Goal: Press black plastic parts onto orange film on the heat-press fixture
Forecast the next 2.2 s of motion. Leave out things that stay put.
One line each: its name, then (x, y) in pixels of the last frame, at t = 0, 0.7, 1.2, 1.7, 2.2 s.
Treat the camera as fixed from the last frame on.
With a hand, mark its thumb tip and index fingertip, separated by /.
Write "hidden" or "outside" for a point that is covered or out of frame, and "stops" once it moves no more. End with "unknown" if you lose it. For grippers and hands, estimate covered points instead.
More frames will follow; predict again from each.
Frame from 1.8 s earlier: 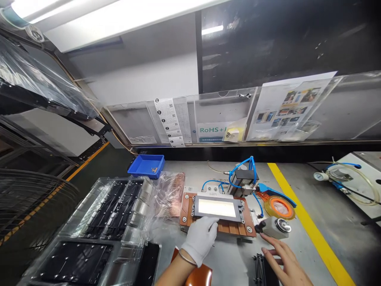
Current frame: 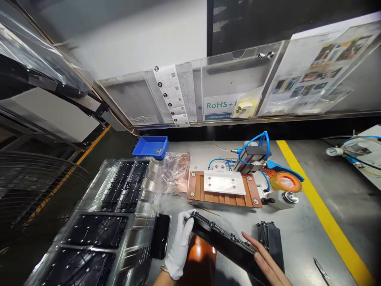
black plastic housing part: (229, 245) (229, 245) (225, 245) (217, 244) (222, 247)
left hand: (189, 218)/(193, 214) (194, 235)/(191, 227) (200, 239)/(202, 241) (225, 265)/(227, 261) (187, 232)/(189, 238)
right hand: (257, 248)/(244, 234) (251, 263)/(245, 241) (242, 257)/(237, 239) (235, 252)/(231, 236) (239, 249)/(234, 236)

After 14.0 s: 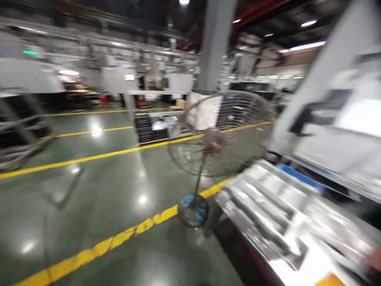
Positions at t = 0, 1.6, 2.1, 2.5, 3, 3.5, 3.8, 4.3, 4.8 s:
stack of orange film sheets: (330, 280) hidden outside outside outside outside (301, 273) stops

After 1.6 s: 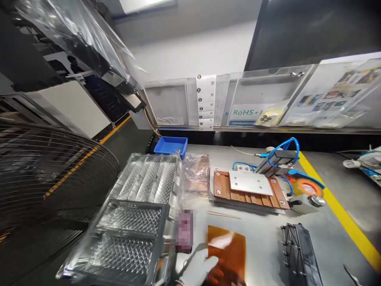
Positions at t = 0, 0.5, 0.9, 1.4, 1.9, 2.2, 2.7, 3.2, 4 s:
stack of orange film sheets: hidden (242, 258) (257, 266) (245, 258) (211, 258) (199, 244) stops
orange film strip: hidden hidden hidden (288, 228) (295, 227) (286, 244) (272, 204) (257, 184) (252, 182)

